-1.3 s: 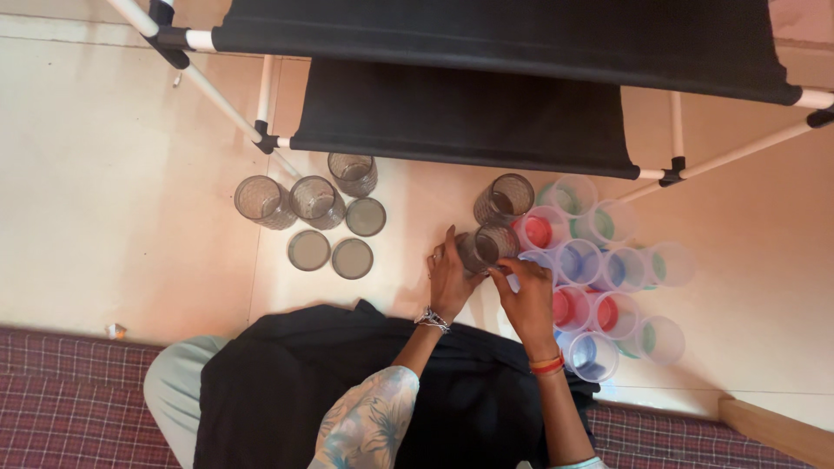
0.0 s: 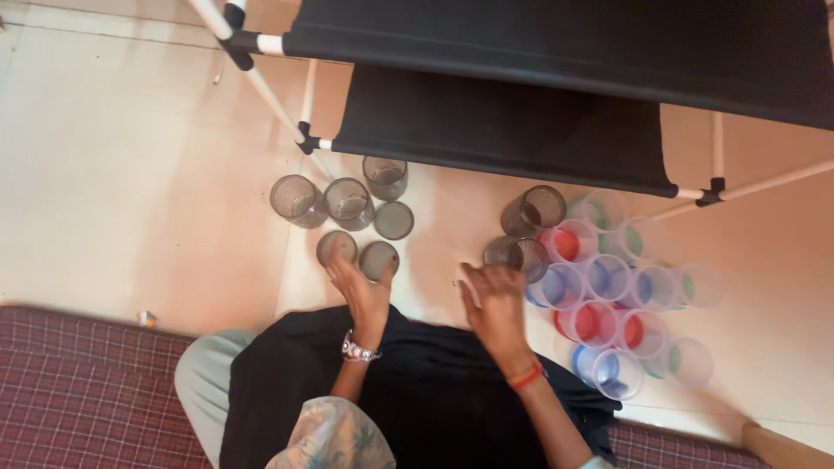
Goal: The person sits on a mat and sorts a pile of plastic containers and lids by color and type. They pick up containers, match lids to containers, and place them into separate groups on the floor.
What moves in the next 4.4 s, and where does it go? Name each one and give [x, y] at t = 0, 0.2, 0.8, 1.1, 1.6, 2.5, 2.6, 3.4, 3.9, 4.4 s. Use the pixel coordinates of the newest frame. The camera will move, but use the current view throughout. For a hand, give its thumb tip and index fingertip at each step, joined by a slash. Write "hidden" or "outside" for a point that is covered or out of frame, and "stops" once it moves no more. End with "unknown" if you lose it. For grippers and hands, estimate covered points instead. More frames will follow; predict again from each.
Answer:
gray textured plastic container: [348, 205] [348, 205] [350, 208] [366, 233] [490, 311] [502, 309] stops
gray textured plastic container: [298, 201] [298, 201] [298, 201] [298, 201] [298, 201] [298, 201] [298, 201] [298, 201] [298, 201] [294, 219]
round gray lid: [394, 220] [394, 220] [429, 264] [461, 297] [503, 300] hidden hidden hidden hidden hidden
round gray lid: [379, 259] [379, 259] [379, 259] [379, 259] [379, 259] [379, 259] [379, 259] [379, 259] [374, 273] [414, 283]
left hand: [393, 262]/[341, 236] [383, 244]/[324, 222] [379, 217]/[321, 206] [394, 245]/[333, 234] [501, 332]/[466, 287] [510, 330]/[479, 286] [511, 329]/[480, 285] [369, 269]/[319, 244] [333, 229]/[261, 214] [321, 236]/[272, 223]
right hand: [461, 286]/[464, 266] [424, 276]/[421, 247] [433, 301]/[429, 284] [470, 326]/[460, 315] [504, 337]/[502, 320] [502, 334]/[521, 308] [502, 335]/[522, 309] [435, 351]/[437, 334] [383, 332]/[387, 291] [411, 344]/[430, 307]

